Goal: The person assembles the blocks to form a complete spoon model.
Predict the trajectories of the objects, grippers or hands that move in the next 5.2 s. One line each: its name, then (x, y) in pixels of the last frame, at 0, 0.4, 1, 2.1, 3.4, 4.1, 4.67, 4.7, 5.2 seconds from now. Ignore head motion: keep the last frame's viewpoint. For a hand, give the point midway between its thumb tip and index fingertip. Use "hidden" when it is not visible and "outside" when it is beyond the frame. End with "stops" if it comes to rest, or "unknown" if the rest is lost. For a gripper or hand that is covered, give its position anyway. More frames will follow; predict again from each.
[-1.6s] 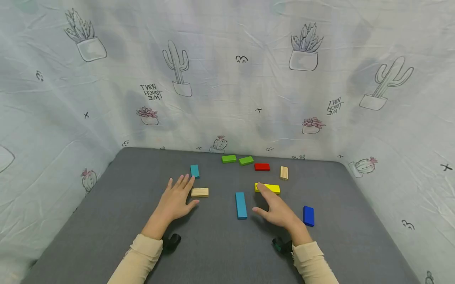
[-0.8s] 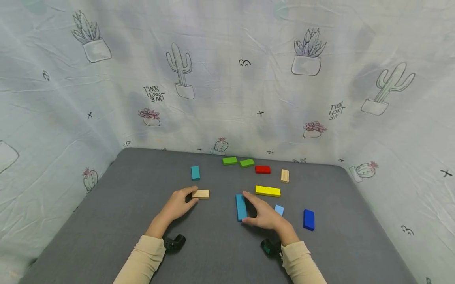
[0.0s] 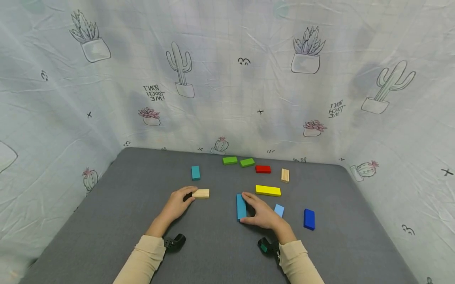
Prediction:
small natural wood block: (201, 194) (201, 194) (200, 193) (203, 193) (229, 193) (233, 195) stops
long teal block: (241, 207) (241, 207) (234, 211) stops
left hand: (193, 194) (193, 195) (193, 194) (195, 196) (222, 193) (227, 196) (227, 196) (227, 196) (230, 201)
right hand: (239, 208) (238, 209) (232, 213) (231, 214) (230, 215) (232, 210) stops

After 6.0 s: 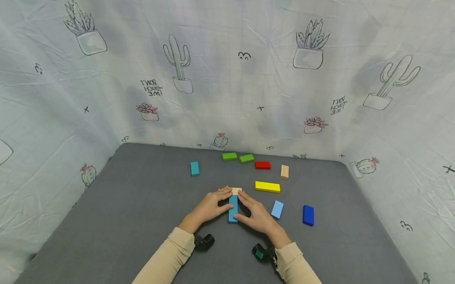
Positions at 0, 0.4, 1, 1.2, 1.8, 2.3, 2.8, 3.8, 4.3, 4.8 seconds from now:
light blue block: (277, 209) (277, 209) (277, 209) (277, 209) (276, 209) (270, 210) (259, 214) (235, 231) stops
right hand: (233, 206) (242, 201) (273, 208) (273, 208) (275, 210) (269, 213) (256, 217) (230, 233) stops

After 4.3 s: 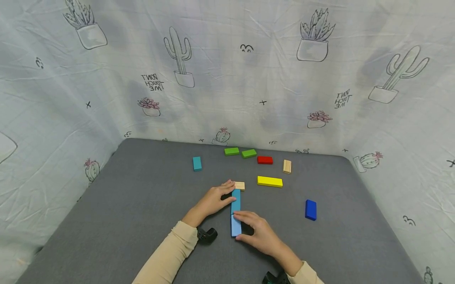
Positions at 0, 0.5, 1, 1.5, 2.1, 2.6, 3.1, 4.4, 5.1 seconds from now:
dark blue block: (311, 210) (311, 210) (311, 210) (311, 210) (311, 210) (311, 210) (311, 210) (298, 207) (257, 219)
right hand: (231, 229) (231, 229) (232, 230) (233, 227) (259, 208) (298, 202) (309, 205) (297, 207) (255, 221)

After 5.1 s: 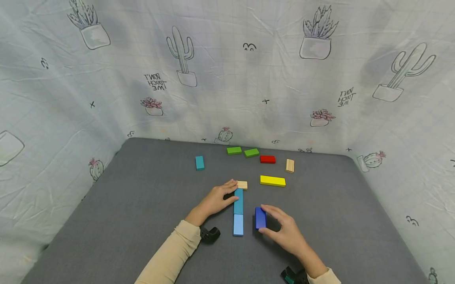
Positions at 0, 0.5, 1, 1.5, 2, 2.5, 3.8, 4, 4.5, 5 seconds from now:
dark blue block: (260, 219) (240, 241) (238, 246) stops
right hand: (257, 220) (236, 241) (234, 247) (233, 249) (233, 249) (233, 248) (233, 248) (237, 241) (260, 217) (279, 191)

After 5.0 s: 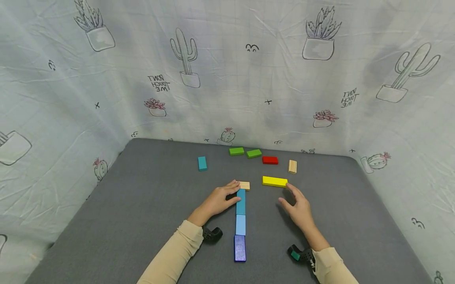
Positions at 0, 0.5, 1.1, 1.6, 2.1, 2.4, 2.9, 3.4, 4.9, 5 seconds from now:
long yellow block: (275, 181) (275, 181) (276, 182) (275, 182) (275, 181) (275, 182) (273, 181) (262, 176) (242, 178) (241, 177)
right hand: (282, 193) (283, 183) (283, 184) (284, 185) (283, 185) (282, 185) (280, 183) (269, 179) (249, 179) (250, 178)

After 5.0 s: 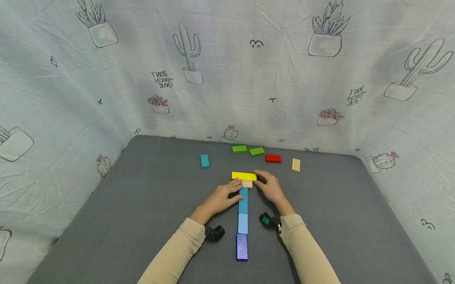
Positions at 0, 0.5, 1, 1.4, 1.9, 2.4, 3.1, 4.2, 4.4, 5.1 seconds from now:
small natural wood block: (296, 165) (296, 165) (296, 165) (296, 165) (296, 164) (296, 165) (294, 166) (279, 170) (272, 170) (259, 166)
right hand: (252, 177) (259, 175) (276, 173) (294, 170) (298, 167) (297, 166) (296, 168) (279, 170) (272, 170) (258, 165)

